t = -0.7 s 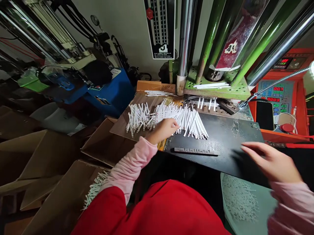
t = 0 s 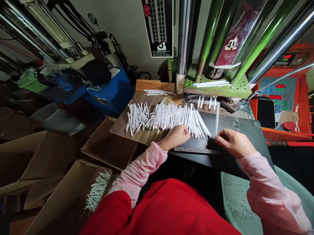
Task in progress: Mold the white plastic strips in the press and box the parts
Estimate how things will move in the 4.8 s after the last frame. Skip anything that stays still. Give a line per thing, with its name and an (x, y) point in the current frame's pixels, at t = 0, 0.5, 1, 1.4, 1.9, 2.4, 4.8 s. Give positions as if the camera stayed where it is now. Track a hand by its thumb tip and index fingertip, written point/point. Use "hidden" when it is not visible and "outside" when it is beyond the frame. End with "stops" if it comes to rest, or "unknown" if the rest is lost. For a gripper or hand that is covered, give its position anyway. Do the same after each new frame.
slotted metal bar: (196, 150) (196, 150) (196, 150) (196, 150) (196, 150) (196, 150) (194, 131)
set of four white strips: (207, 102) (207, 102) (207, 102) (207, 102) (207, 102) (207, 102) (186, 116)
white plastic strip: (217, 119) (213, 133) (208, 133) (205, 133) (205, 133) (205, 133) hidden
left hand: (188, 136)/(189, 138) (191, 146)/(191, 148) (190, 147)/(191, 148) (187, 134)/(184, 134) (187, 144)/(186, 145) (187, 145)/(186, 148) (177, 132)/(178, 130)
right hand: (214, 138)/(217, 140) (204, 148)/(205, 150) (203, 147)/(203, 150) (210, 136)/(212, 137) (217, 138)/(219, 141) (221, 140)/(223, 142) (244, 97)/(233, 106)

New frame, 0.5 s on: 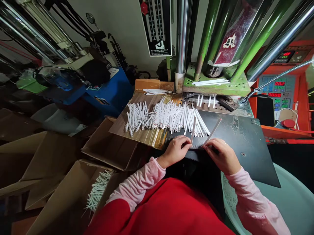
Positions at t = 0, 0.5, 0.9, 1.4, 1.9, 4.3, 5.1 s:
slotted metal bar: (196, 147) (196, 147) (196, 147) (196, 147) (196, 147) (194, 126) (208, 90)
slotted metal bar: hidden hidden hidden hidden hidden (220, 94) (206, 146)
set of four white strips: (207, 101) (207, 101) (207, 101) (207, 101) (207, 101) (188, 108) (209, 109)
white plastic strip: (212, 132) (208, 132) (204, 131) (204, 131) (204, 131) hidden hidden
left hand: (191, 145)/(191, 147) (190, 145)/(191, 147) (187, 133)/(184, 133) (187, 142)/(186, 144) (187, 144)/(186, 147) (176, 131)/(178, 129) (195, 99)/(198, 94)
right hand: (204, 147)/(205, 148) (202, 145)/(202, 148) (209, 134)/(211, 135) (217, 136)/(219, 140) (220, 138)/(222, 140) (243, 95)/(233, 104) (220, 96)/(218, 96)

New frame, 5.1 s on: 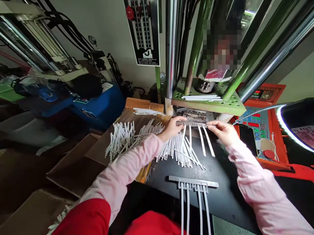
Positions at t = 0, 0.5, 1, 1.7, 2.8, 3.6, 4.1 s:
slotted metal bar: (194, 123) (194, 116) (194, 112) (196, 112) (195, 136) (195, 136) hidden
set of four white strips: (196, 140) (194, 131) (193, 124) (193, 123) (193, 134) stops

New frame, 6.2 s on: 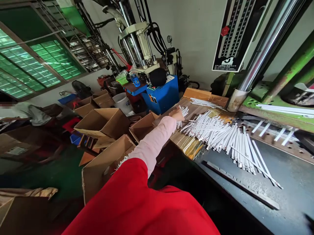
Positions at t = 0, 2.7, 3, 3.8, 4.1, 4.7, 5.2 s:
white plastic strip: hidden hidden hidden (295, 191) outside (309, 179) (259, 164)

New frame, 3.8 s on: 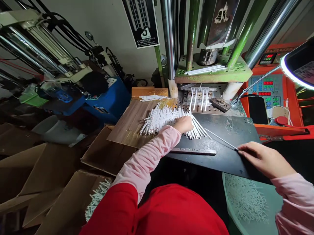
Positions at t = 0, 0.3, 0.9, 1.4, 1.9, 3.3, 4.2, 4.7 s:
white plastic strip: (221, 139) (241, 130) (221, 130) (200, 134) (210, 135) (210, 136) (209, 137) (207, 138)
white plastic strip: hidden hidden hidden hidden hidden (235, 120) (213, 135) (213, 136)
left hand: (191, 128)/(188, 126) (191, 126)/(189, 124) (188, 132)/(187, 131) (188, 148)/(187, 146) (194, 148)/(192, 151) (187, 146)/(186, 148) (187, 147)/(187, 150) (184, 149)/(185, 146)
right hand: (236, 151)/(236, 151) (228, 150)/(227, 150) (208, 148)/(208, 150) (199, 150)/(200, 152) (204, 152)/(205, 153) (232, 141)/(234, 143) (211, 151)/(211, 153) (221, 125)/(219, 122)

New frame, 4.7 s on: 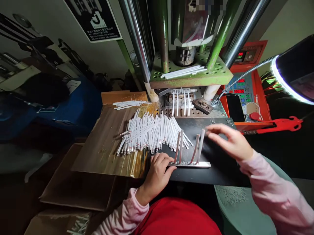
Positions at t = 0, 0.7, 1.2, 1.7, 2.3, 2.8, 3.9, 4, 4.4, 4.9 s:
slotted metal bar: (183, 91) (193, 109) (205, 130) (194, 158) stops
slotted metal bar: (189, 164) (186, 161) (158, 143) (187, 143) (180, 93) (180, 94) (183, 93) stops
set of four white strips: (181, 103) (197, 131) (213, 160) (200, 178) stops
white plastic strip: (195, 149) (192, 152) (134, 118) (188, 129) (183, 105) stops
white plastic strip: (182, 147) (178, 152) (109, 127) (169, 129) (177, 105) stops
white plastic strip: (201, 146) (199, 151) (144, 112) (195, 128) (188, 105) stops
white plastic strip: (177, 148) (171, 150) (97, 129) (160, 130) (174, 104) stops
left hand: (173, 165)/(173, 163) (168, 162)/(169, 161) (140, 151)/(140, 147) (167, 144)/(167, 141) (170, 91)/(171, 90) (167, 103)/(177, 96) (159, 157)/(165, 135) (151, 174)/(154, 149) (139, 174)/(150, 152) (141, 173)/(150, 153)

